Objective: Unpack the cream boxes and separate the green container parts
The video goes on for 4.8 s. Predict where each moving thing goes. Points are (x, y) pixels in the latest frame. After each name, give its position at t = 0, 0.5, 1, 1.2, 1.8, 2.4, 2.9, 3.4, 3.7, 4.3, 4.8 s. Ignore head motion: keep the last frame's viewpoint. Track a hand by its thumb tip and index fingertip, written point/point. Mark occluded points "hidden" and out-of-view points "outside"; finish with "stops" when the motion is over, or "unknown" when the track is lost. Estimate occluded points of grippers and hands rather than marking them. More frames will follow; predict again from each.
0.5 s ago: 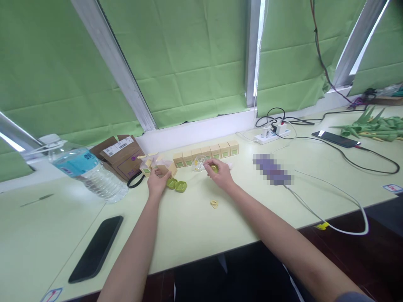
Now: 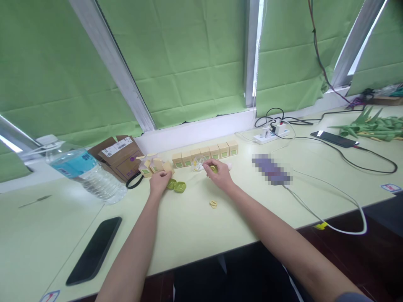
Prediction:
green container base: (213, 169) (213, 169) (212, 170) (213, 169) (210, 171) (213, 169) (212, 169) (206, 172) (205, 175) (200, 174) (193, 168)
clear plastic container cover: (201, 165) (201, 165) (200, 166) (201, 169) (199, 174) (203, 181) (205, 180) hidden hidden hidden (204, 184)
left hand: (171, 172)/(169, 178) (173, 170)/(173, 173) (182, 161)/(186, 162) (202, 167)/(201, 158) (200, 177)/(197, 178) (206, 186)/(201, 187) (208, 185)/(204, 184) (207, 179)/(203, 165) (209, 180)/(208, 168) (206, 178)/(202, 167) (199, 172)/(191, 164)
right hand: (205, 165)/(204, 166) (204, 165)/(204, 166) (203, 167)/(203, 168) (204, 167)/(203, 168) (206, 166)/(205, 166) (212, 164)/(211, 163) (211, 162)/(208, 163) (205, 165)/(201, 162) (203, 167)/(200, 159) (205, 166)/(201, 160) (202, 169)/(199, 163)

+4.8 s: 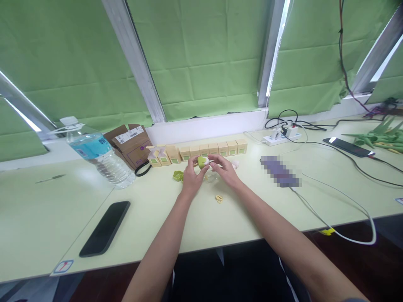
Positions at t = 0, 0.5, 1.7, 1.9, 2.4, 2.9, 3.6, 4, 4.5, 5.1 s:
small pink cream jar: (207, 160) (207, 162) (209, 166) (210, 166) (210, 167) (210, 167) (210, 166) (210, 162) (211, 162) (215, 162)
left hand: (207, 166)/(199, 157) (206, 165)/(202, 156) (205, 165)/(205, 160) (206, 166)/(206, 161) (206, 168)/(208, 162) (206, 168)/(210, 162) (205, 166)/(207, 161) (208, 170)/(208, 158) (210, 170)/(207, 158) (206, 168)/(202, 157)
right hand: (211, 163)/(208, 157) (209, 165)/(206, 159) (206, 170)/(203, 159) (206, 171)/(204, 160) (206, 171)/(206, 163) (207, 171)/(208, 164) (206, 170)/(207, 163) (209, 167)/(208, 159) (210, 165)/(207, 158) (215, 160)/(211, 157)

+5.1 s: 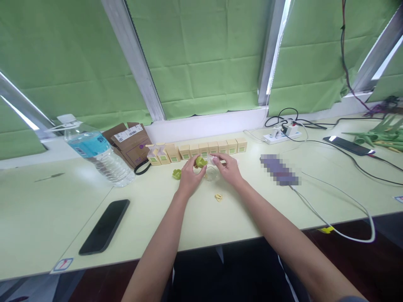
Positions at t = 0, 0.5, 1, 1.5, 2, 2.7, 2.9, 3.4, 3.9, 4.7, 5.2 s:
green container base: (201, 162) (206, 166) (202, 165) (200, 163) (190, 159) (207, 166) (208, 164) (211, 163) (209, 164) stops
clear plastic container cover: (211, 174) (211, 174) (206, 175) (202, 175) stops
small pink cream jar: (215, 160) (221, 164) (226, 165) (231, 166) (238, 167) stops
left hand: (206, 166)/(201, 155) (211, 171)/(208, 160) (208, 169)/(204, 158) (206, 168)/(202, 156) (193, 165)/(192, 153) (212, 174)/(210, 157) (208, 169)/(208, 156) (206, 166)/(205, 162) (204, 166)/(205, 165) (204, 166)/(206, 164) (209, 172)/(211, 160)
right hand: (214, 158)/(210, 155) (223, 166)/(220, 162) (224, 172)/(223, 172) (223, 166)/(218, 167) (211, 168)/(207, 166) (211, 166)/(207, 167) (212, 164)/(208, 165) (215, 162)/(211, 163) (213, 163)/(209, 164) (211, 166)/(208, 166) (211, 167)/(210, 167)

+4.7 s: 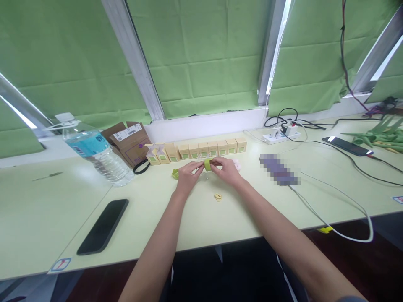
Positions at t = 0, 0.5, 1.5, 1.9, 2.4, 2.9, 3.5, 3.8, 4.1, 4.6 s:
green container base: (207, 164) (208, 165) (189, 160) (180, 163) (185, 168) stops
clear plastic container cover: (202, 175) (202, 175) (202, 175) (202, 175) (202, 175) (202, 175) (202, 175) (202, 175) (203, 175) (196, 168)
small yellow loop-shaped piece: hidden hidden (211, 161) (210, 162) (211, 163) (210, 164) (211, 199) stops
left hand: (203, 166)/(206, 164) (209, 172)/(211, 159) (194, 165)/(188, 156) (186, 164)/(179, 158) (188, 168)/(188, 169) (190, 168)/(189, 171) (188, 168)/(187, 170) (182, 163)/(181, 160) (201, 172)/(202, 164) (199, 167)/(199, 167)
right hand: (211, 166)/(208, 166) (211, 166)/(210, 167) (213, 163)/(213, 163) (212, 165)/(212, 165) (212, 165)/(212, 166) (211, 167)/(211, 168) (212, 198)/(209, 198) (210, 184)/(210, 189) (209, 180)/(213, 186) (207, 182)/(213, 187)

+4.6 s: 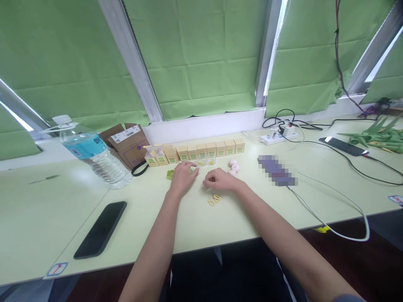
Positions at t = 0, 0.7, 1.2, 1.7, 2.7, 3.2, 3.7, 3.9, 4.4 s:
tan cream box: (182, 153) (182, 153) (182, 153) (182, 147) (200, 153) (198, 161) (208, 166) (207, 167) (205, 164)
left hand: (197, 169)/(197, 168) (196, 156)/(193, 163) (188, 154)/(189, 153) (182, 156)/(187, 145) (201, 158)/(193, 149) (198, 162)/(189, 154) (210, 172)/(205, 159) (209, 172)/(204, 158) (200, 165)/(197, 155)
right hand: (206, 183)/(211, 188) (206, 184)/(209, 190) (206, 184)/(208, 190) (205, 185)/(209, 190) (207, 178)/(209, 182) (205, 174)/(206, 180) (212, 158)/(206, 169) (211, 159)/(206, 169) (211, 160)/(209, 154)

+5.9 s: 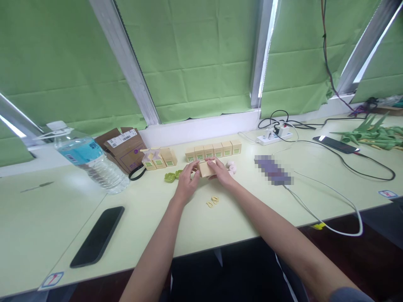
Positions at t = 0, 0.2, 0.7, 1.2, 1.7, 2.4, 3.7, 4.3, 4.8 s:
tan cream box: (206, 169) (206, 170) (207, 171) (209, 170) (209, 173) (214, 173) (201, 170) (205, 173) (205, 171)
left hand: (199, 171)/(200, 162) (199, 172)/(202, 164) (201, 174)/(203, 165) (203, 175)/(205, 164) (202, 178)/(206, 166) (199, 178)/(206, 168) (198, 170)/(192, 159) (200, 174)/(200, 170) (206, 175)/(207, 166)
right hand: (208, 161)/(206, 161) (208, 163)/(205, 161) (208, 164)/(205, 162) (208, 163)/(206, 161) (207, 166)/(206, 166) (212, 164)/(210, 167) (200, 176)/(198, 167) (204, 170)/(203, 165) (207, 167)/(204, 163)

